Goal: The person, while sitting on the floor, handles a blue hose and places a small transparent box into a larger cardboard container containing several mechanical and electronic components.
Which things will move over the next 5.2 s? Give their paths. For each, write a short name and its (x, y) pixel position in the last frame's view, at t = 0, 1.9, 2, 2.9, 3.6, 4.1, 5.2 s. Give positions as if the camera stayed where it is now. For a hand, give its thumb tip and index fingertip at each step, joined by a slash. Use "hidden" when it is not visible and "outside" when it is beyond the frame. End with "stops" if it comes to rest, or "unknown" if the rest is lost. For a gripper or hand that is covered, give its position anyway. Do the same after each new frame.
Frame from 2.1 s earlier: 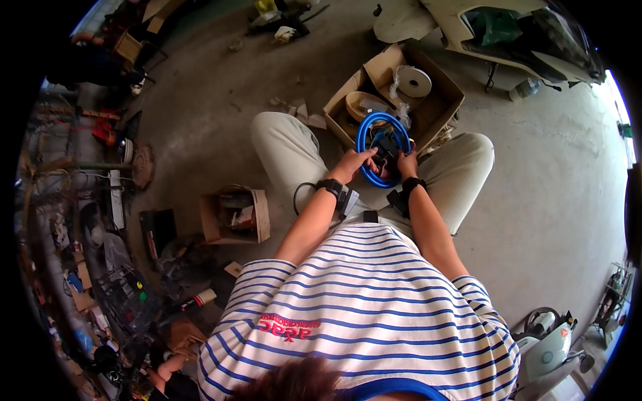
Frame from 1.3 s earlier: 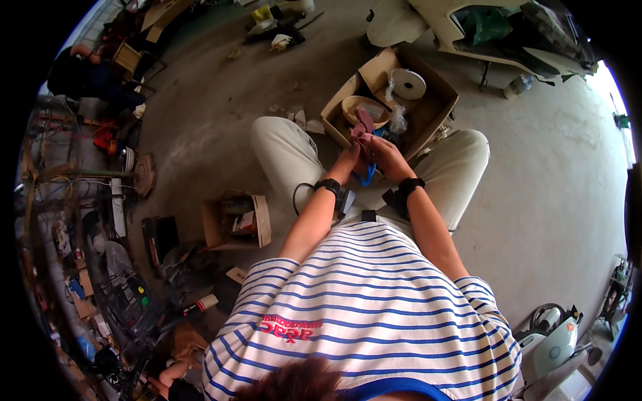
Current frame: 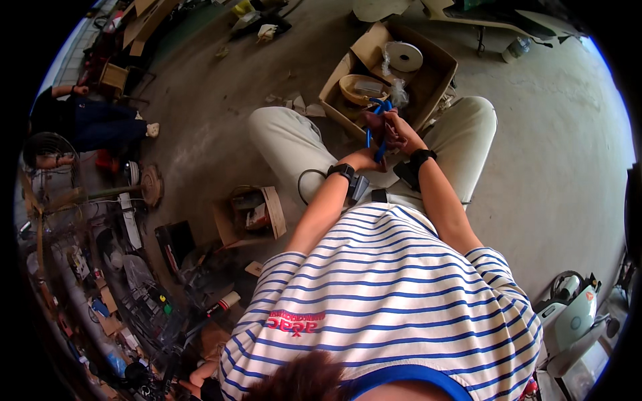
coiled blue hose with brass fittings: (380, 135) (380, 122) (381, 122) (385, 124) (388, 119) (379, 120) (376, 123)
maroon cloth: (381, 129) (416, 116) (416, 116) (412, 112) (424, 112) (414, 113) (415, 116)
left hand: (385, 171)/(383, 162) (345, 121)/(346, 123) (344, 119)/(347, 123) (346, 123)/(360, 119) (345, 115)/(360, 114) (334, 118)/(344, 110) (345, 116)/(347, 116)
right hand: (387, 114)/(381, 120) (405, 110)/(415, 115) (406, 110)/(417, 113) (411, 106)/(416, 99) (412, 107)/(426, 110) (411, 106)/(420, 103) (411, 104)/(407, 106)

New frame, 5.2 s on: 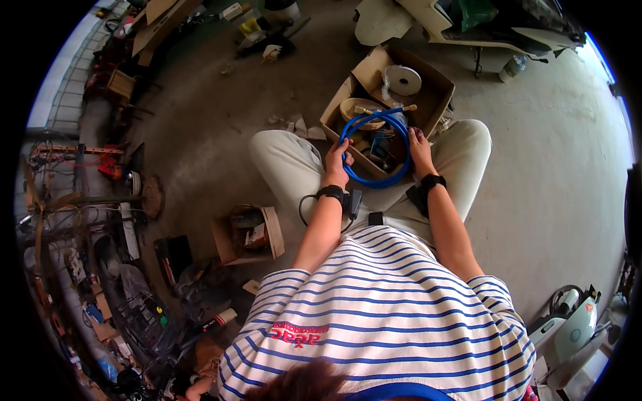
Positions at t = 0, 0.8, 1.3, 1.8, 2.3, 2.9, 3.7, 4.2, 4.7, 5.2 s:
coiled blue hose with brass fittings: (376, 146) (373, 142) (346, 119) (366, 129) (363, 133) (358, 134) (372, 136) (384, 149) (365, 145) (379, 142)
maroon cloth: (414, 139) (412, 129) (406, 157) (399, 151) (403, 171) (399, 163) (398, 146) (387, 146) (398, 158) (406, 163)
left hand: (346, 139)/(348, 139) (345, 136)/(348, 136) (308, 132)/(316, 130) (323, 133)/(329, 129) (326, 132)/(327, 128) (321, 132)/(326, 130) (337, 142)/(341, 147) (351, 138)/(358, 148) (335, 135)/(345, 141) (341, 133)/(354, 140)
right hand: (410, 128)/(407, 130) (435, 123)/(425, 115) (412, 131)/(406, 142) (407, 134)/(401, 137) (398, 149)/(398, 142) (392, 145)/(390, 136) (402, 132)/(401, 125) (404, 129)/(391, 133) (392, 134)/(388, 138) (401, 133)/(400, 141)

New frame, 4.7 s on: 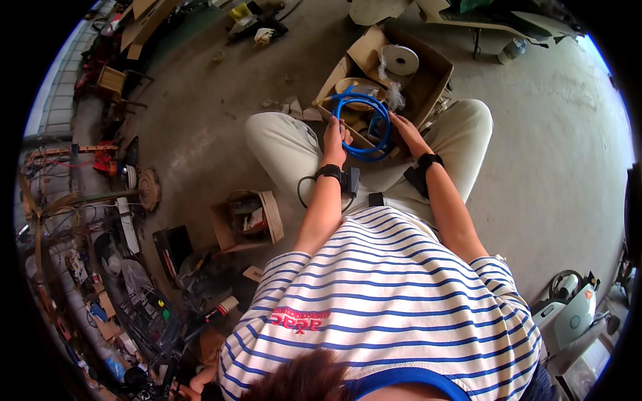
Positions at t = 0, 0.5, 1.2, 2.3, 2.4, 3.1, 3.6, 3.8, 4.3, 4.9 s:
coiled blue hose with brass fittings: (362, 125) (377, 122) (370, 123) (358, 137) (359, 140) (374, 126) (392, 120) (393, 114) (383, 125) (372, 126)
maroon cloth: (397, 138) (405, 143) (403, 131) (372, 132) (372, 135) (386, 140) (376, 137) (378, 134) (365, 132) (368, 130)
left hand: (331, 115)/(342, 121) (338, 113)/(351, 120) (341, 120)/(341, 130) (363, 127)/(367, 141) (364, 133)/(370, 144) (378, 141)/(376, 146) (383, 165)/(385, 145) (379, 153)/(377, 137) (369, 129)/(371, 126) (364, 128)/(363, 124)
right hand: (390, 113)/(386, 118) (399, 113)/(398, 121) (397, 114)/(399, 116) (395, 118)/(385, 114) (380, 124)/(370, 124) (385, 122)/(380, 124) (380, 121)/(381, 118) (376, 127)/(377, 121) (370, 136)/(378, 129) (365, 141)/(370, 134)

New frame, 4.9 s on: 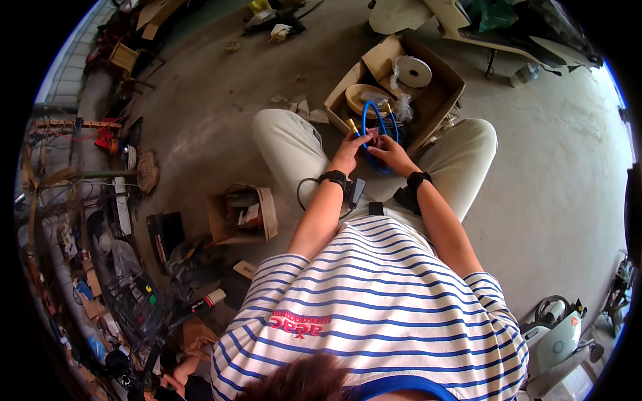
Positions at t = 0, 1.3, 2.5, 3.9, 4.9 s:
coiled blue hose with brass fittings: (378, 135) (370, 136) (371, 115) (372, 99) (354, 134)
maroon cloth: (374, 138) (378, 150) (375, 162) (388, 139) (371, 146)
left hand: (370, 136)/(370, 132) (374, 138)/(382, 142) (377, 110)/(379, 107) (378, 130)/(379, 128) (367, 137)/(374, 143)
right hand: (369, 149)/(375, 143) (382, 142)/(379, 143) (368, 156)/(370, 144) (380, 144)/(381, 138) (365, 158)/(367, 151)

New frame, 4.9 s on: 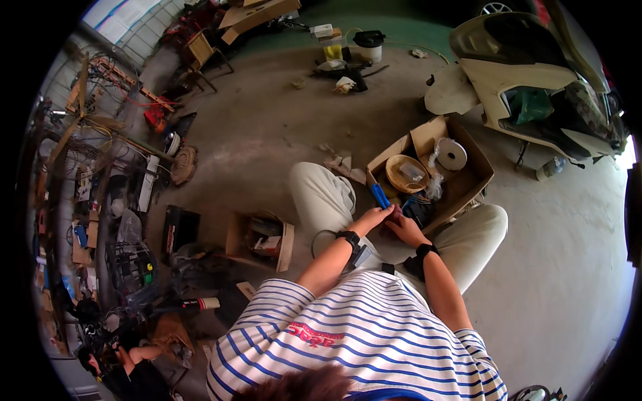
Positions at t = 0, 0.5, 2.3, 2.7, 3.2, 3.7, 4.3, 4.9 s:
coiled blue hose with brass fittings: (382, 200) (386, 200) (393, 191) (398, 201) (397, 191) (401, 195) (400, 200) (410, 206)
maroon cloth: (394, 215) (391, 228) (409, 208) (415, 210) (416, 210) (412, 218) (412, 226) (420, 225)
left hand: (393, 205)/(397, 212) (388, 210)/(392, 213) (363, 182)/(364, 192) (367, 190)/(370, 195) (356, 189)/(365, 192) (373, 193)/(370, 205) (373, 191)/(372, 203) (389, 201)/(381, 215)
right hand: (387, 224)/(389, 219) (384, 233)/(392, 235) (419, 201)/(413, 197) (436, 202)/(422, 200) (433, 198)/(419, 200) (425, 204)/(414, 212) (421, 209)/(411, 218) (436, 211)/(423, 215)

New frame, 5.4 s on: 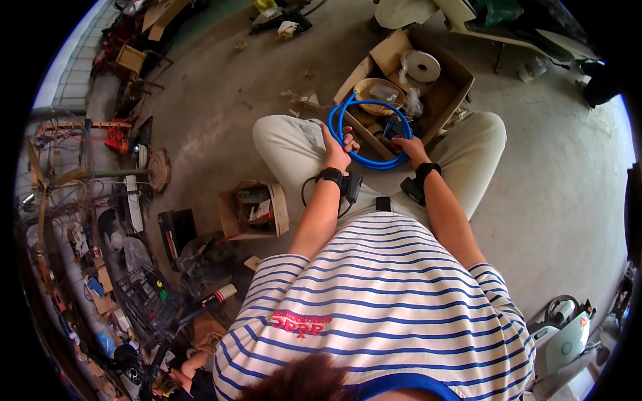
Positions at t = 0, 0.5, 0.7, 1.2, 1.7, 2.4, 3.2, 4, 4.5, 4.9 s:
coiled blue hose with brass fittings: (370, 133) (373, 136) (385, 133) (385, 129) (381, 146) (379, 124) (352, 134) (361, 117) (375, 121) (356, 125)
maroon cloth: (395, 146) (387, 150) (397, 133) (411, 144) (402, 157) (404, 141) (408, 116) (379, 132) (379, 136) (368, 144)
left hand: (328, 122)/(347, 131) (338, 128)/(346, 135) (344, 127)/(350, 138) (359, 125)/(355, 133) (363, 130)/(362, 142) (351, 124)/(348, 128) (351, 126)/(354, 122) (373, 128)/(374, 117) (376, 129)/(382, 123) (360, 129)/(361, 133)
right hand: (393, 136)/(394, 140) (390, 136)/(388, 142) (408, 122)/(404, 123) (413, 131)/(414, 132) (402, 153)/(412, 157) (400, 136)/(402, 143) (396, 130)/(389, 119) (381, 136)/(385, 115) (373, 151)/(375, 136) (369, 161)/(368, 145)

